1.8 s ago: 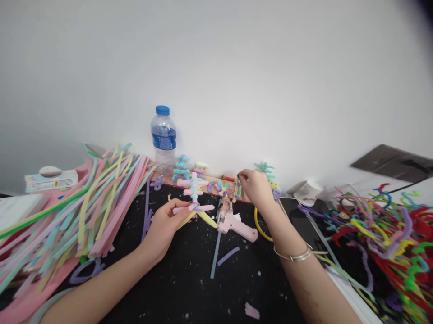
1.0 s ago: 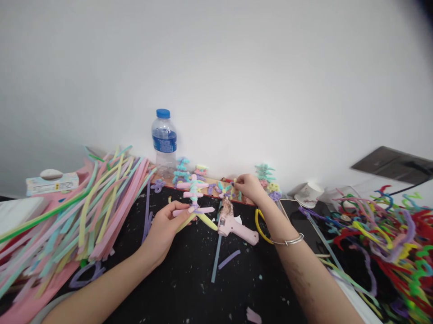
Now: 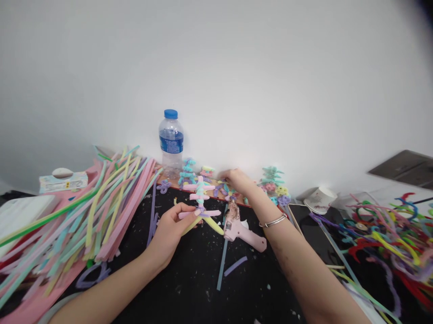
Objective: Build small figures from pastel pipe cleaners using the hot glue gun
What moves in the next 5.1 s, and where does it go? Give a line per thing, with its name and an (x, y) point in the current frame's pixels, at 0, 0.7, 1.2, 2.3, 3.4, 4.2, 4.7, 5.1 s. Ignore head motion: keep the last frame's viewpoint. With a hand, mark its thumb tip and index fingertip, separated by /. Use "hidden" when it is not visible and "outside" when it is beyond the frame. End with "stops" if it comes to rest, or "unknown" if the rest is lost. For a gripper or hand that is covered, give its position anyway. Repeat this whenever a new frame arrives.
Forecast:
pastel pipe cleaner figure with pink crossbars and yellow legs: (201, 202) (207, 209) (217, 221) (205, 208) (193, 201) (196, 205) (192, 207) (192, 209)
scissors with red and yellow handles: (269, 230) (269, 230) (269, 230) (279, 223) (294, 246) (245, 243) (228, 246) (226, 247)
left hand: (200, 211)/(197, 212) (206, 218)/(202, 218) (214, 233)/(208, 231) (206, 220)/(198, 219) (199, 209)/(190, 210) (201, 212)/(194, 213) (199, 213)/(192, 203) (201, 215)/(196, 209)
right hand: (228, 180)/(220, 181) (235, 209)/(231, 208) (222, 244)/(220, 246) (261, 229)/(257, 216) (295, 253)/(302, 263) (229, 262)/(245, 249) (228, 255)/(235, 249) (228, 255)/(235, 250)

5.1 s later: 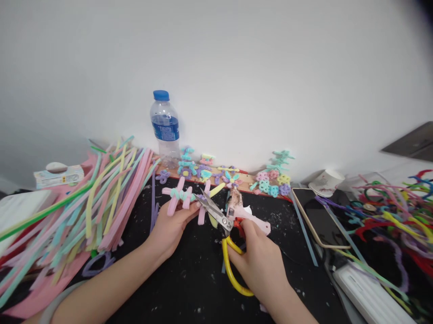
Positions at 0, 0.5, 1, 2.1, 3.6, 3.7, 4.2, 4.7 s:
pastel pipe cleaner figure with pink crossbars and yellow legs: (192, 197) (194, 197) (195, 196) (196, 198) (202, 198) (204, 199) (222, 227) (222, 228)
scissors with red and yellow handles: (230, 232) (229, 235) (227, 238) (227, 238) (278, 214) (279, 214) (282, 216) (282, 216)
left hand: (201, 203)/(197, 197) (202, 203)/(198, 199) (203, 202)/(194, 205) (204, 203)/(199, 198) (206, 203)/(197, 179) (208, 206)/(200, 181) (226, 240)/(232, 217) (226, 238)/(233, 231)
right hand: (231, 240)/(238, 235) (231, 243)/(235, 237) (226, 248)/(232, 241) (221, 250)/(234, 242) (282, 215)/(281, 207) (285, 213)/(284, 207) (234, 237)/(233, 240) (234, 239)/(232, 242)

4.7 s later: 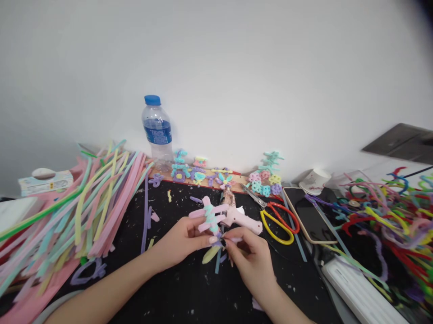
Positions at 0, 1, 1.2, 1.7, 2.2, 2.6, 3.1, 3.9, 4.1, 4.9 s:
pastel pipe cleaner figure with pink crossbars and yellow legs: (214, 229) (222, 209) (201, 213) (188, 193) (196, 200) stops
long purple pipe cleaner: (146, 212) (146, 212) (146, 212) (146, 212) (146, 212) (148, 232) (155, 217) (233, 263) (230, 261) (272, 276)
left hand: (218, 238)/(225, 231) (213, 228)/(217, 216) (209, 220)/(214, 209) (191, 197)/(193, 189) (169, 185)/(167, 183) (153, 192)/(150, 199) (145, 176)/(150, 180) (219, 228)/(216, 238) (203, 208)/(204, 219) (220, 229)/(212, 242)
right hand: (226, 239)/(224, 242) (233, 239)/(229, 231) (217, 261)/(210, 233) (240, 239)/(233, 230) (238, 247)/(228, 240) (230, 245)/(218, 238) (234, 246)/(223, 239) (224, 250)/(227, 262) (222, 252)/(226, 263) (221, 251)/(225, 259)

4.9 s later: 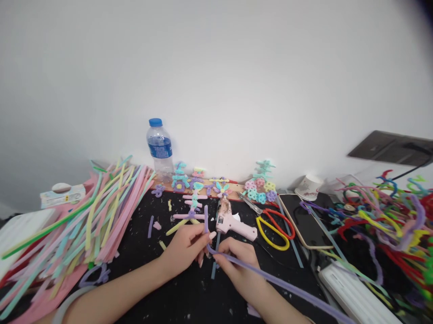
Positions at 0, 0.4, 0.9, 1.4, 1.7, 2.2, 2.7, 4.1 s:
long purple pipe cleaner: (252, 268) (251, 267) (264, 252) (258, 241) (236, 234) (244, 231) (255, 237) (257, 252)
left hand: (214, 234)/(206, 246) (209, 226)/(205, 241) (213, 239)/(199, 257) (210, 266)/(196, 272) (204, 278)/(194, 281) (217, 266)/(205, 264) (214, 252)/(205, 254) (211, 247)/(209, 239)
right hand: (215, 254)/(219, 262) (215, 252)/(219, 262) (226, 240)/(230, 254) (222, 244)/(224, 261) (214, 255)/(222, 269) (230, 239)/(234, 258) (228, 241)/(231, 262) (224, 244)/(224, 263)

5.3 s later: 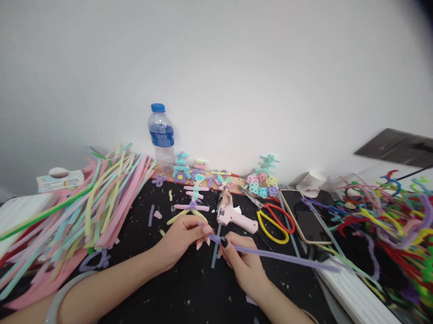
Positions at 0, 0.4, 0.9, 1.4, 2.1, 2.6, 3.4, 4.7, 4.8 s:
long purple pipe cleaner: (258, 253) (246, 258) (253, 244) (253, 262) (246, 257) (244, 254) (240, 243) (238, 232) (238, 231)
left hand: (213, 225)/(208, 240) (216, 230)/(219, 234) (206, 212)/(213, 211) (215, 249)/(215, 252) (221, 270)/(219, 277) (221, 264)/(209, 267) (214, 228)/(212, 224) (213, 223)/(209, 227) (212, 224)/(211, 224)
right hand: (224, 239)/(224, 261) (221, 244)/(219, 261) (235, 230)/(238, 252) (226, 244)/(234, 264) (224, 246)/(232, 266) (222, 245)/(225, 263) (228, 233)/(226, 251) (226, 228)/(224, 226) (227, 227)/(225, 228)

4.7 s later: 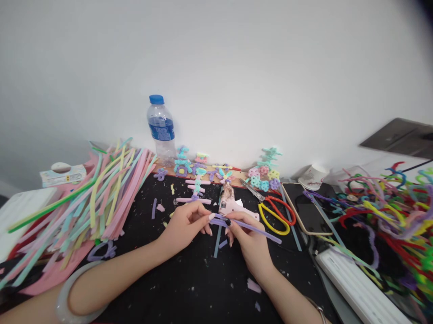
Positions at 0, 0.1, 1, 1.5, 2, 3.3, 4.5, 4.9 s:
long purple pipe cleaner: (240, 224) (240, 223) (237, 222) (224, 222) (218, 223) (215, 221) (221, 255) (231, 227)
left hand: (215, 215)/(211, 219) (214, 216)/(213, 217) (216, 221)/(217, 207) (211, 207)/(214, 212) (214, 210)/(220, 204) (217, 218)/(219, 212) (219, 281)/(234, 224) (219, 234)/(215, 238)
right hand: (228, 220)/(226, 219) (229, 219)/(227, 220) (229, 221)/(227, 220) (228, 219)/(228, 233) (224, 227)/(227, 242) (219, 234)/(220, 245) (220, 237)/(227, 256) (240, 217)/(243, 237)

